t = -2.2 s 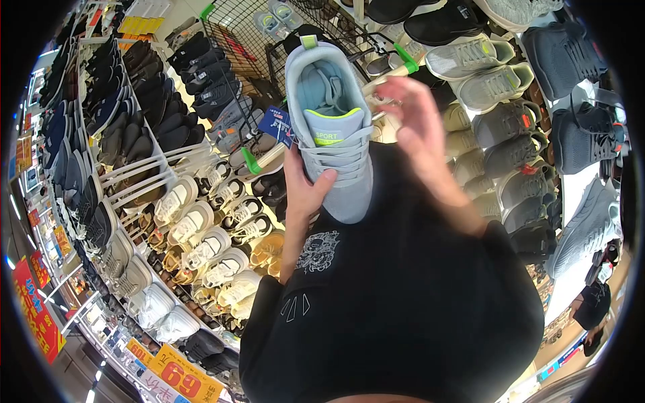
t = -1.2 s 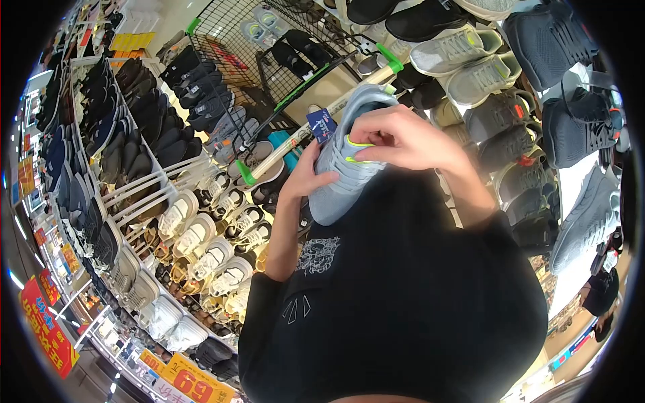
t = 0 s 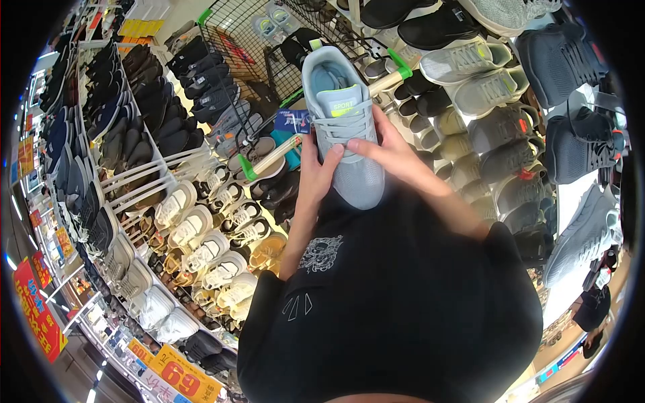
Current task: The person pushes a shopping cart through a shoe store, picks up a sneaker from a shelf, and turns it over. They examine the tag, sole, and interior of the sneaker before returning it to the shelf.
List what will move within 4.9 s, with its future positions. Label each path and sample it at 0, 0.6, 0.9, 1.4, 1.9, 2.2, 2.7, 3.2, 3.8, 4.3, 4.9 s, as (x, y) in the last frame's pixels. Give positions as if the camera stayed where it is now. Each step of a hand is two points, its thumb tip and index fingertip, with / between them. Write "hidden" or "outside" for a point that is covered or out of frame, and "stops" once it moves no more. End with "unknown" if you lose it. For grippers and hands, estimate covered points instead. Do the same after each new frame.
light gray sneaker with lime accents and blue tag: (343, 126) (340, 138) (338, 136) (334, 130) (336, 156) (331, 139) (327, 123) (330, 131) (333, 148) (318, 146) (312, 158)
left hand: (337, 144)/(320, 118) (338, 146)/(323, 127) (337, 144)/(322, 124) (305, 144)/(294, 121) (270, 148)/(254, 124) (267, 146)/(248, 130) (261, 175)/(230, 141) (245, 190)/(242, 152) (240, 185)/(241, 154) (267, 187)/(226, 159) (227, 179)/(229, 159)
right hand: (351, 146)/(358, 98) (351, 152)/(359, 106) (348, 150)/(357, 107) (362, 159)/(351, 113) (394, 150)/(357, 139) (439, 114)/(391, 101) (429, 125)/(409, 94) (446, 121)/(409, 103) (445, 108)/(410, 103) (435, 113)/(400, 95) (426, 129)/(403, 88)

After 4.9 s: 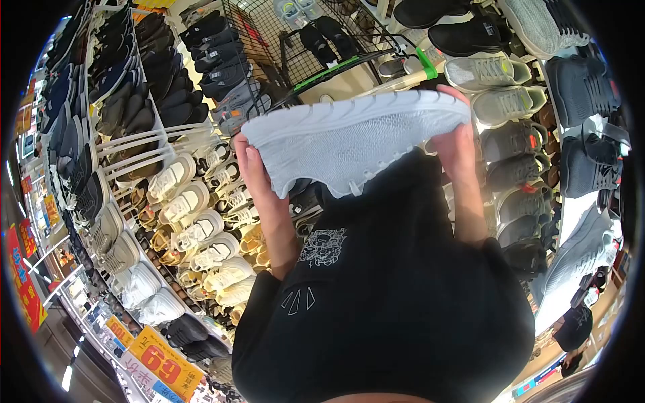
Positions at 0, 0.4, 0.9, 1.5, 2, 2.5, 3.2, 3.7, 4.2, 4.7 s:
light gray sneaker with lime accents and blue tag: (348, 136) (345, 133) (353, 133) (367, 137) (400, 146) (337, 105) (345, 120) (335, 125) (346, 166) (367, 112)
left hand: (249, 147)/(250, 127) (247, 143)/(240, 128) (255, 146)/(248, 133) (400, 189)/(316, 161) (430, 197)/(393, 205) (321, 141)/(258, 133) (265, 119)/(284, 94) (323, 116)/(347, 98) (352, 145)/(386, 140) (264, 143)/(269, 106)
right hand: (465, 126)/(441, 85) (453, 124)/(435, 86) (456, 119)/(428, 96) (418, 108)/(392, 111) (403, 109)/(383, 107) (420, 100)/(412, 86) (472, 160)/(466, 131) (450, 140)/(438, 117) (408, 164)/(401, 110) (425, 121)/(414, 103)

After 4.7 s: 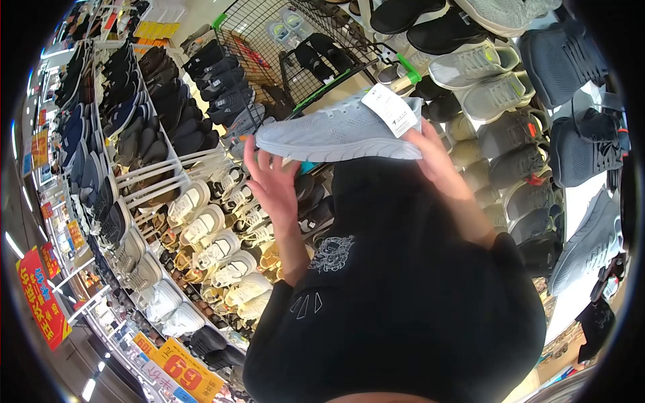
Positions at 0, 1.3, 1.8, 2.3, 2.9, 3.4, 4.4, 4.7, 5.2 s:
light gray sneaker with lime accents and blue tag: (341, 131) (296, 112) (329, 114) (327, 95) (304, 141) (314, 160) (315, 174) (314, 163) (320, 162)
left hand: (248, 174)/(252, 139) (300, 138)/(330, 126) (316, 155)/(339, 140) (270, 141)/(290, 114) (232, 182)/(212, 124) (298, 193)/(243, 128) (283, 212)/(242, 147) (296, 200)/(240, 146) (308, 195)/(248, 149)
right hand: (403, 130)/(394, 112) (411, 194)/(366, 171) (403, 176)/(367, 152) (423, 152)/(379, 145) (398, 131)/(379, 133) (417, 123)/(400, 122) (392, 171)/(397, 164) (415, 252)/(417, 232) (413, 346)/outside

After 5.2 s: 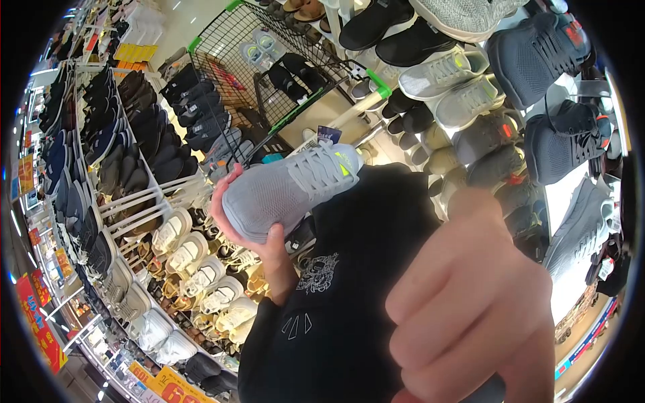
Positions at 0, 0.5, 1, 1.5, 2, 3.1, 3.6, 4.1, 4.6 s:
light gray sneaker with lime accents and blue tag: (292, 187) (283, 190) (314, 178) (324, 173) (321, 179) (554, 241) (574, 204) (573, 200) (558, 225)
light gray sneaker with lime accents and white tag: (577, 230) (577, 230) (577, 230) (577, 230) (577, 230) (577, 230) (577, 230) (574, 251) (553, 273)
left hand: (279, 224)/(221, 180) (254, 232)/(204, 185) (226, 211)/(226, 149) (244, 243)/(237, 168) (284, 212)/(266, 140) (499, 279)/(534, 252) (526, 230)/(541, 201) (457, 208)/(467, 203) (449, 199)/(458, 196)
right hand: (383, 367)/outside (355, 236)/(335, 225) (377, 213)/(381, 148) (395, 177)/(382, 137) (389, 156)/(360, 164) (598, 222)/(603, 217) (604, 232)/(608, 212) (605, 220)/(604, 199) (605, 222)/(586, 241)

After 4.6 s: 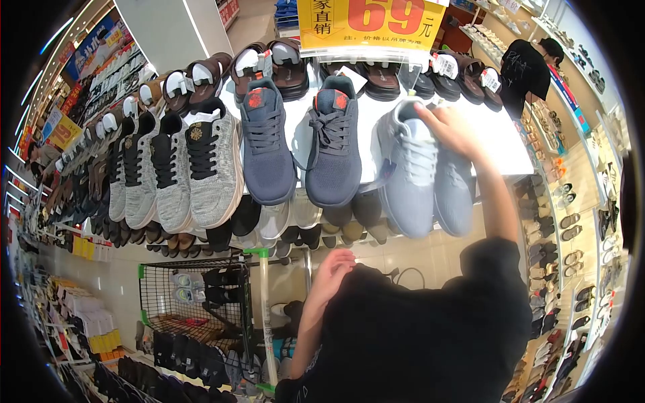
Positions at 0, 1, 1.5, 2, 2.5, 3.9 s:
light gray sneaker with lime accents and blue tag: (408, 169) (411, 195) (354, 269) (368, 281) (328, 328) (229, 333)
light gray sneaker with lime accents and white tag: (453, 181) (427, 235) (357, 217) (373, 228) (289, 302) (221, 351)
left hand: (348, 264)/(351, 254) (353, 254)/(350, 241) (277, 284)/(303, 264) (304, 277)/(336, 255) (291, 326)/(280, 311) (231, 366)/(223, 351)
right hand: (418, 110)/(437, 133) (439, 179)/(448, 179) (372, 261)/(368, 250) (387, 278)/(377, 270) (315, 341)/(310, 333) (211, 366)/(211, 363)

